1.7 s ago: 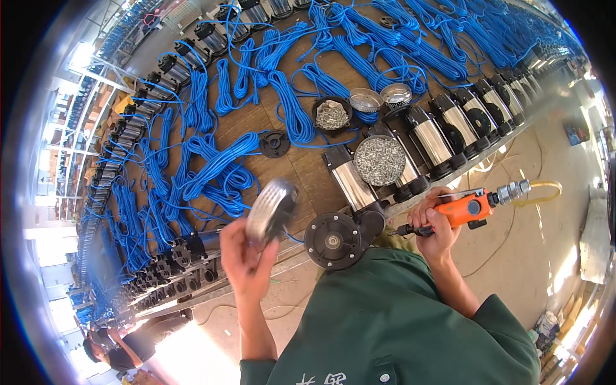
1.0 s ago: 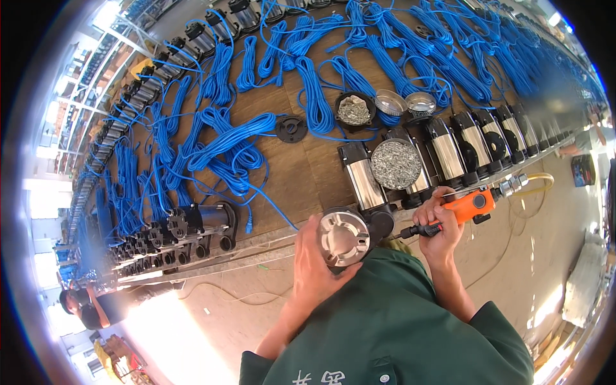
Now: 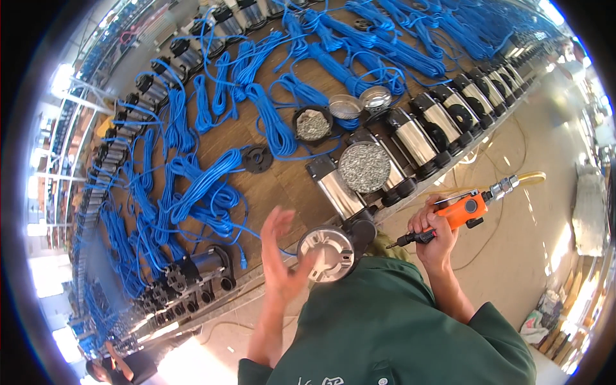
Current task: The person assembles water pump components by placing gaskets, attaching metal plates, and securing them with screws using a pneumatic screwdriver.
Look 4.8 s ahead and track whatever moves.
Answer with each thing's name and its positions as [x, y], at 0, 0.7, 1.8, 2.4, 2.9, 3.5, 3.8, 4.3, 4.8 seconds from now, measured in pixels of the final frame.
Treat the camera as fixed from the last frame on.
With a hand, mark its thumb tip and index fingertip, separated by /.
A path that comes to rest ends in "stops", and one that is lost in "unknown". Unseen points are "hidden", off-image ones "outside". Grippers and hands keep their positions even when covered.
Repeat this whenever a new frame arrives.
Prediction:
orange pneumatic screwdriver: [460, 211] [486, 244] [482, 241] [478, 230] [500, 204] [411, 240] [375, 212] [349, 217] [342, 220]
handful of small screws: hidden [354, 163] hidden hidden hidden [298, 240] hidden hidden hidden
left hand: [325, 248]/[287, 211] [346, 158]/[353, 159] [301, 120]/[309, 119] [300, 120]/[302, 120] [290, 178]/[300, 177] [283, 234]/[294, 244] [298, 228]/[308, 237] [352, 277]/[291, 243] [350, 272]/[299, 243]
right hand: [433, 214]/[429, 200] [461, 239]/[464, 226] [462, 238]/[463, 227] [454, 230]/[456, 216] [449, 199]/[445, 167] [357, 247]/[345, 217] [327, 228]/[323, 200] [309, 232]/[304, 211] [304, 241]/[302, 230]

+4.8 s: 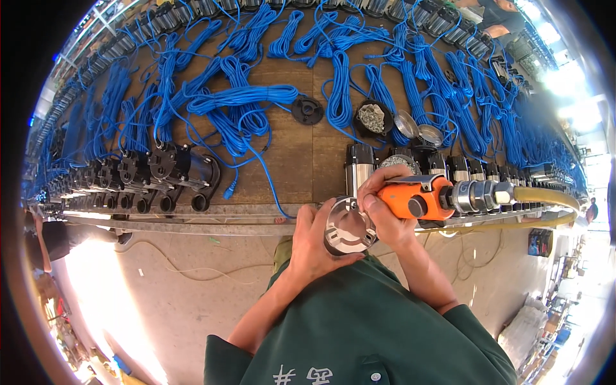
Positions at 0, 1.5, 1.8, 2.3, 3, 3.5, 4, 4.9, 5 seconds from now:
orange pneumatic screwdriver: [416, 198] [461, 233] [460, 236] [454, 240] [453, 258] [422, 246] [402, 255] [457, 217] [456, 211]
left hand: [356, 254]/[334, 200] [331, 241]/[334, 239] [332, 245]/[333, 239] [334, 246]/[334, 244] [326, 234]/[333, 239] [343, 249]/[342, 226] [346, 251]/[341, 225] [271, 319]/[274, 323] [270, 317]/[274, 321]
right hand: [365, 198]/[372, 187] [425, 236]/[419, 208] [422, 241]/[423, 211] [416, 243]/[414, 214] [417, 257]/[418, 233] [376, 240]/[387, 221] [350, 248]/[358, 234] [422, 212]/[424, 190] [420, 205]/[422, 184]

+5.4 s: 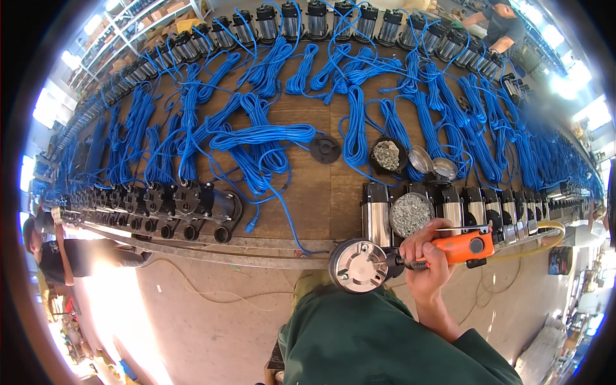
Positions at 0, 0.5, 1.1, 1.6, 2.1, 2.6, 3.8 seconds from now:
orange pneumatic screwdriver: [459, 248] [461, 246] [471, 241] [483, 266] [480, 280] [452, 291] [457, 217]
handful of small screws: hidden hidden hidden [364, 269] [375, 275] hidden hidden
left hand: [284, 343]/[287, 346] [283, 342]/[287, 343] [256, 288]/[259, 279] [352, 272]/[354, 263] [367, 275]/[372, 271] [376, 290]/[377, 252] [367, 289]/[379, 245]
right hand: [429, 245]/[429, 225] [431, 244]/[433, 224] [440, 242]/[440, 220] [457, 270]/[457, 243] [452, 281]/[457, 258] [409, 286]/[419, 269] [455, 216]/[453, 216]

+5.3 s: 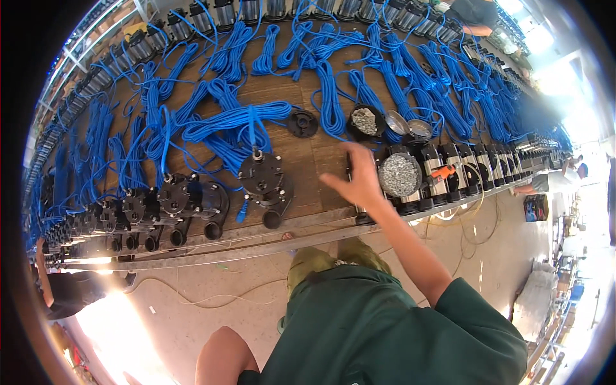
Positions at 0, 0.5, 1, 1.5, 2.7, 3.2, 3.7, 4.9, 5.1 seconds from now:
steel and black water pump: [362, 197] [369, 187] [369, 187] [369, 187] [369, 187] [362, 187] [394, 210] [410, 216] [410, 217]
round metal bowl of screws: [399, 175] [393, 170] [454, 126] [458, 118] [463, 118] stops
black bowl of small fasteners: [365, 121] [365, 121] [365, 121] [359, 124] [447, 127] stops
black round plate with center hole: [302, 123] [302, 123] [302, 123] [302, 123] [302, 123] [302, 123] [302, 123] [300, 133] [364, 164]
right hand: [327, 180]/[346, 145] [387, 188]/[406, 147] [451, 139]/[468, 115] [452, 122]/[468, 112] [421, 139]/[426, 128] [369, 232]/[365, 216] [432, 199]/[427, 198] [440, 203]/[442, 191] [446, 191]/[443, 183]

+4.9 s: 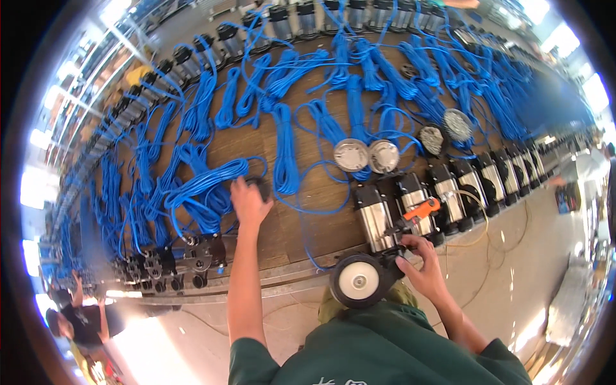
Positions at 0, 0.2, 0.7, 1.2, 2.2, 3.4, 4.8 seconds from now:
orange pneumatic screwdriver: [421, 210] [421, 210] [421, 210] [421, 210] [421, 210] [422, 212] [475, 293]
black round plate with center hole: [257, 189] [278, 241] [363, 284] [361, 280] stops
handful of small screws: hidden hidden hidden hidden hidden [425, 261] [359, 287]
left hand: [266, 200]/[257, 191] [248, 243]/[280, 226] [374, 298]/[357, 274] [368, 301]/[358, 269] [412, 295]/[413, 282] [411, 251]/[429, 237] [345, 285]/[356, 280]
right hand: [401, 260]/[408, 242] [410, 244]/[411, 232] [393, 263]/[394, 248] [390, 269]/[389, 255] [456, 134]/[458, 131] [418, 218]/[411, 221] [425, 287]/[439, 260]

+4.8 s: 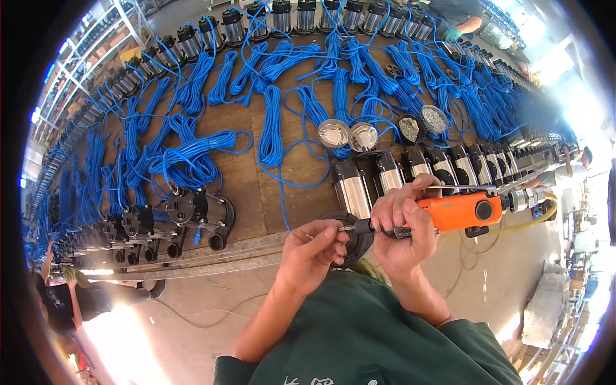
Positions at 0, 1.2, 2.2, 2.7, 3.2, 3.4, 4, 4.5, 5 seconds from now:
orange pneumatic screwdriver: [456, 212] [395, 197] [401, 233] [403, 238] [400, 251] [399, 248] [394, 263] [394, 248] [381, 261]
handful of small screws: [342, 229] hidden [314, 260] [319, 265] [328, 262] [329, 265] [340, 280] hidden hidden
left hand: [328, 225]/[339, 224] [326, 250]/[314, 256] [302, 263]/[317, 250] [310, 263]/[325, 250] [324, 266]/[336, 255] [328, 268]/[337, 256] [332, 282]/[345, 277] [337, 272]/[342, 255] [343, 263]/[337, 249]
right hand: [409, 203]/[418, 180] [351, 201]/[356, 188] [344, 242]/[351, 218] [349, 246]/[356, 224] [348, 258]/[353, 235] [349, 259]/[355, 235] [353, 286]/[345, 273] [346, 258]/[352, 239] [335, 265]/[341, 256]

